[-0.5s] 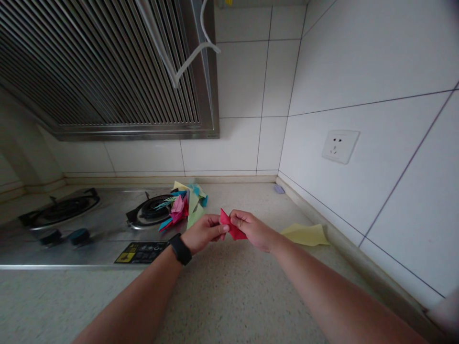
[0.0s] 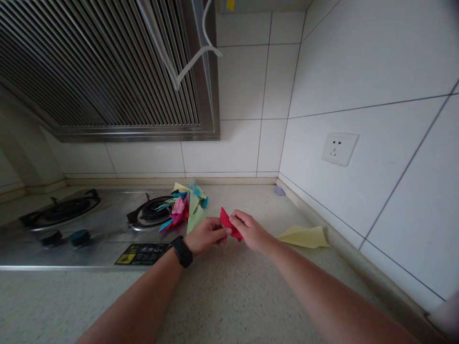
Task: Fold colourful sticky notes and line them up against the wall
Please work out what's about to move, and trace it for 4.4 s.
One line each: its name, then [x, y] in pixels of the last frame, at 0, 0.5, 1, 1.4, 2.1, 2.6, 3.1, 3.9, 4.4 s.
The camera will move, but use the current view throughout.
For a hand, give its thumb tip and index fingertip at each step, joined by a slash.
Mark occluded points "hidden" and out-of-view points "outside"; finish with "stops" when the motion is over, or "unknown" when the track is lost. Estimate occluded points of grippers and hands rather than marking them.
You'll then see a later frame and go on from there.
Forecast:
red folded paper boat: [229, 224] [228, 223] [227, 221] [224, 215] [228, 221] [231, 225] [231, 222] [230, 218] [222, 208]
left hand: [233, 230]/[229, 237] [233, 229]/[227, 238] [231, 226]/[226, 233] [227, 219]/[223, 227] [228, 220]/[225, 227] [229, 222]/[226, 233] [235, 226]/[231, 236] [232, 220]/[227, 230] [226, 214]/[222, 223]
right hand: [230, 218]/[232, 228] [229, 217]/[232, 229] [231, 221]/[233, 229] [234, 223]/[235, 228] [232, 223]/[235, 230] [232, 221]/[234, 227] [233, 216]/[234, 228] [233, 213]/[232, 225] [235, 221]/[234, 217]

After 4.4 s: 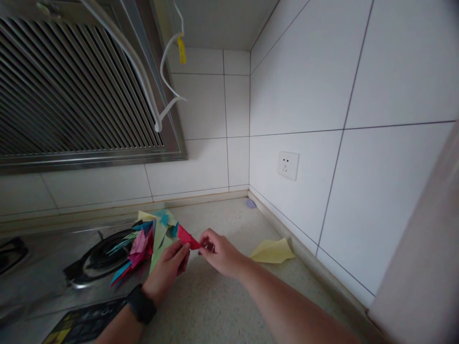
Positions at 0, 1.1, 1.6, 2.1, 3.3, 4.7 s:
red folded paper boat: [188, 238] [226, 199] [255, 212] hidden [263, 216] [262, 214]
left hand: [192, 244]/[189, 254] [203, 269]/[208, 274] [205, 274]/[210, 279] [207, 280]/[211, 278] [205, 286]/[209, 278] [204, 286]/[209, 277]
right hand: [202, 250]/[201, 246] [236, 214]/[232, 208] [258, 225]/[259, 220] unknown

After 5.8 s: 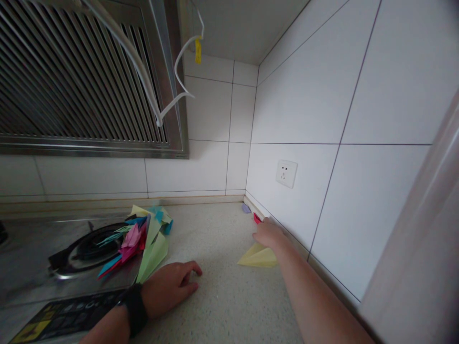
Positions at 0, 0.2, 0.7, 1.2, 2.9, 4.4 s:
light green paper airplane: [153, 250] [153, 250] [153, 250] [153, 250] [154, 254] [204, 247]
left hand: [196, 284]/[201, 277] [195, 285]/[200, 277] [195, 284]/[200, 276] [195, 285]/[200, 276] [154, 247]/[146, 257] [197, 260]/[206, 259]
right hand: [255, 235]/[259, 233] [254, 231]/[257, 228] [238, 262]/[236, 244] [261, 258]/[257, 251] [265, 257]/[259, 249] [207, 253]/[205, 252]

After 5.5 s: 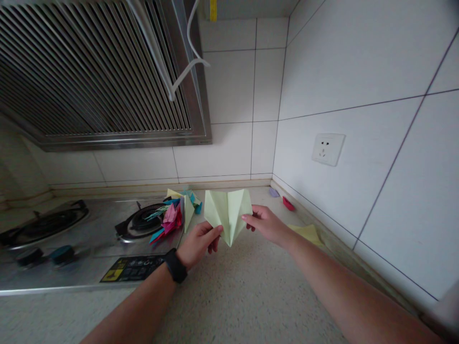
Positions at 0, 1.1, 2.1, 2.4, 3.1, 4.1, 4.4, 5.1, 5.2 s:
light green paper airplane: [229, 214] [231, 217] [227, 218] [229, 219] [238, 220] [245, 235] [260, 224] [296, 236] [295, 235]
left hand: [222, 227]/[219, 241] [223, 235]/[222, 233] [218, 234]/[216, 232] [217, 235]/[215, 234] [216, 236]/[220, 233] [230, 248]/[234, 239] [227, 240]/[227, 224] [225, 241]/[231, 239] [226, 242]/[231, 240]
right hand: [242, 216]/[241, 220] [247, 214]/[247, 207] [251, 216]/[246, 208] [253, 214]/[248, 205] [249, 213]/[244, 208] [252, 220]/[249, 218] [269, 211]/[266, 210] [309, 227]/[305, 226] [311, 228]/[304, 224]

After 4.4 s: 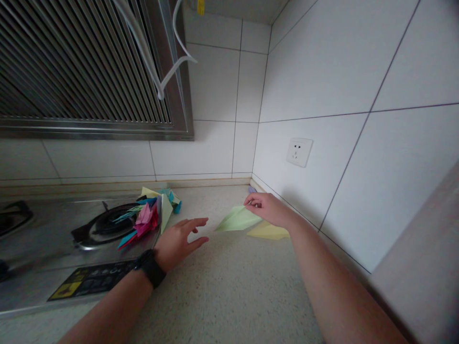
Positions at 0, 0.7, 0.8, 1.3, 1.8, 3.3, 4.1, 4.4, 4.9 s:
light green paper airplane: [239, 220] [271, 230] [270, 229] [268, 232] [269, 232] [279, 226] stops
light pink folded paper: [144, 215] [144, 215] [144, 215] [144, 215] [144, 215] [146, 216] [211, 228] [217, 227] [215, 226]
left hand: [206, 238]/[208, 221] [205, 239]/[210, 236] [205, 240]/[211, 238] [205, 241]/[210, 241] [205, 242]/[210, 241] [150, 221]/[149, 213] [207, 225]/[210, 227] [214, 230]/[214, 232] [214, 232]/[214, 235]
right hand: [247, 207]/[245, 207] [282, 221]/[279, 220] [283, 222]/[278, 219] [269, 229]/[262, 229] [276, 231]/[267, 229] [239, 224]/[236, 226] [218, 234]/[216, 216] [220, 228]/[217, 220] [214, 229]/[212, 217]

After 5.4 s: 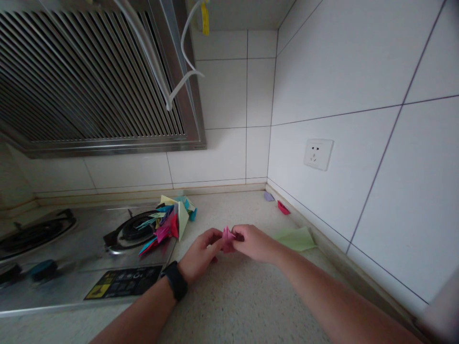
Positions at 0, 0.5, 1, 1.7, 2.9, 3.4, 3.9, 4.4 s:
light pink folded paper: [227, 240] [226, 238] [226, 243] [226, 243] [227, 251] [227, 251] [226, 253] [226, 256]
left hand: [227, 240]/[229, 242] [221, 235]/[219, 237] [226, 245]/[223, 248] [225, 243]/[221, 247] [231, 253]/[232, 261] [235, 258]/[236, 266] [233, 261]/[234, 271] [233, 260]/[231, 272]
right hand: [230, 243]/[230, 244] [230, 243]/[232, 245] [227, 242]/[232, 244] [227, 240]/[234, 245] [225, 237]/[232, 252] [225, 238]/[232, 253] [224, 242]/[231, 255] [222, 246]/[229, 262]

